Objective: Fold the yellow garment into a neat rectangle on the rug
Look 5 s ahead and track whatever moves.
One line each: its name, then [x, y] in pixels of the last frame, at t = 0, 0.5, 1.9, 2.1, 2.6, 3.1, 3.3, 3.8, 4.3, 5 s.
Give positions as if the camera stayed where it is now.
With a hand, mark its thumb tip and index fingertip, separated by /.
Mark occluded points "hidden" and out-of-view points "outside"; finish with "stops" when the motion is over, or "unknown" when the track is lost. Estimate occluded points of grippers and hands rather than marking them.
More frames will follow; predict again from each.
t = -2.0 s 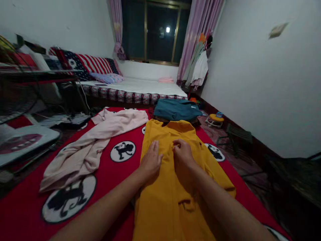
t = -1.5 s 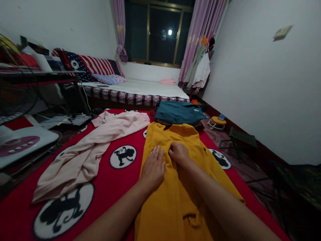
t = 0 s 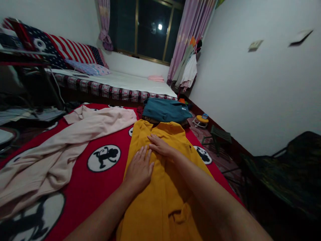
yellow garment: [161, 179] [165, 177] [162, 185] [162, 184] [157, 176] [153, 176] [148, 173] [146, 180] [151, 180] [150, 179]
left hand: [153, 163]/[151, 150] [152, 162]/[151, 150] [160, 175]/[162, 175] [160, 176]/[162, 176] [150, 147]/[154, 143] [147, 118]/[150, 117] [135, 119]/[138, 119] [175, 186]/[175, 181] [160, 165]/[163, 158] [156, 161]/[156, 149]
right hand: [148, 146]/[146, 138] [203, 176]/[208, 176] [213, 217]/[211, 207] [211, 213]/[211, 212] [201, 211]/[199, 199] [193, 214]/[187, 203] outside/[166, 221] outside outside/[192, 234] outside

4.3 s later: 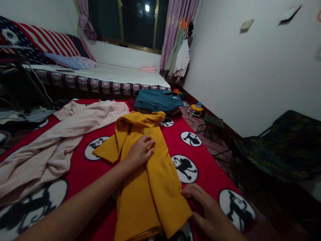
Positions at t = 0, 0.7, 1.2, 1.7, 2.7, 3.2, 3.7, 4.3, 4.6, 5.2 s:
yellow garment: [146, 163] [146, 163] [148, 159] [140, 156] [144, 151] [144, 148] [143, 148] [144, 147] [143, 150] [142, 153]
left hand: [153, 149]/[155, 144] [150, 147]/[149, 137] [149, 149]/[151, 140] [108, 136]/[106, 130] [93, 121]/[97, 118] [132, 124]/[135, 126] [125, 123]/[125, 126] [120, 122]/[121, 124] [121, 125]/[121, 126] [90, 141]/[95, 134]
right hand: [189, 209]/[180, 198] [184, 212]/[182, 218] [155, 134]/[154, 128] [142, 136]/[143, 127] [166, 124]/[166, 118] [162, 116]/[156, 112] [152, 118]/[145, 111] [156, 111]/[156, 110] [147, 123]/[148, 117] [135, 138]/[139, 126]

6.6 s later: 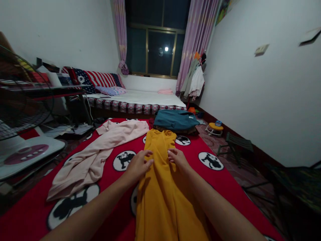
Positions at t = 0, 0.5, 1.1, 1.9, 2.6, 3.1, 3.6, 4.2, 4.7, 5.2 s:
yellow garment: [161, 177] [160, 170] [162, 174] [163, 178] [162, 178] [164, 175] [162, 173] [162, 176] [162, 157] [163, 160]
left hand: [152, 160]/[153, 155] [153, 154]/[155, 154] [153, 159]/[156, 157] [165, 229]/[164, 227] [160, 203]/[158, 201] [143, 195]/[154, 194] [144, 198]/[156, 201] [146, 175]/[149, 178] [151, 164]/[145, 155] [144, 171]/[140, 173]
right hand: [167, 151]/[167, 151] [166, 137]/[165, 133] [172, 150]/[172, 147] [179, 210]/[182, 207] [167, 223]/[163, 226] [202, 200]/[185, 191] [184, 208]/[170, 198] [181, 183]/[176, 183] [176, 158]/[180, 152] [185, 178]/[190, 182]

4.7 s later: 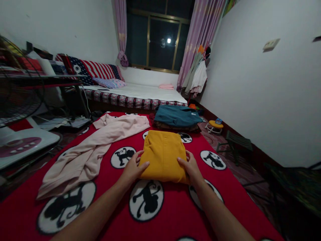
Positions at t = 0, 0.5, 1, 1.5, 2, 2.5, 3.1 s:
left hand: [151, 162]/[145, 152] [144, 169]/[139, 171] [143, 175]/[137, 175] [139, 169]/[135, 172] [175, 182]/[173, 163] [168, 147]/[164, 139] [160, 137]/[160, 132]
right hand: [178, 156]/[182, 150] [187, 179]/[192, 182] [186, 182]/[188, 182] [193, 174]/[195, 176] [187, 175]/[189, 177] [174, 156]/[171, 151] [165, 140]/[167, 135]

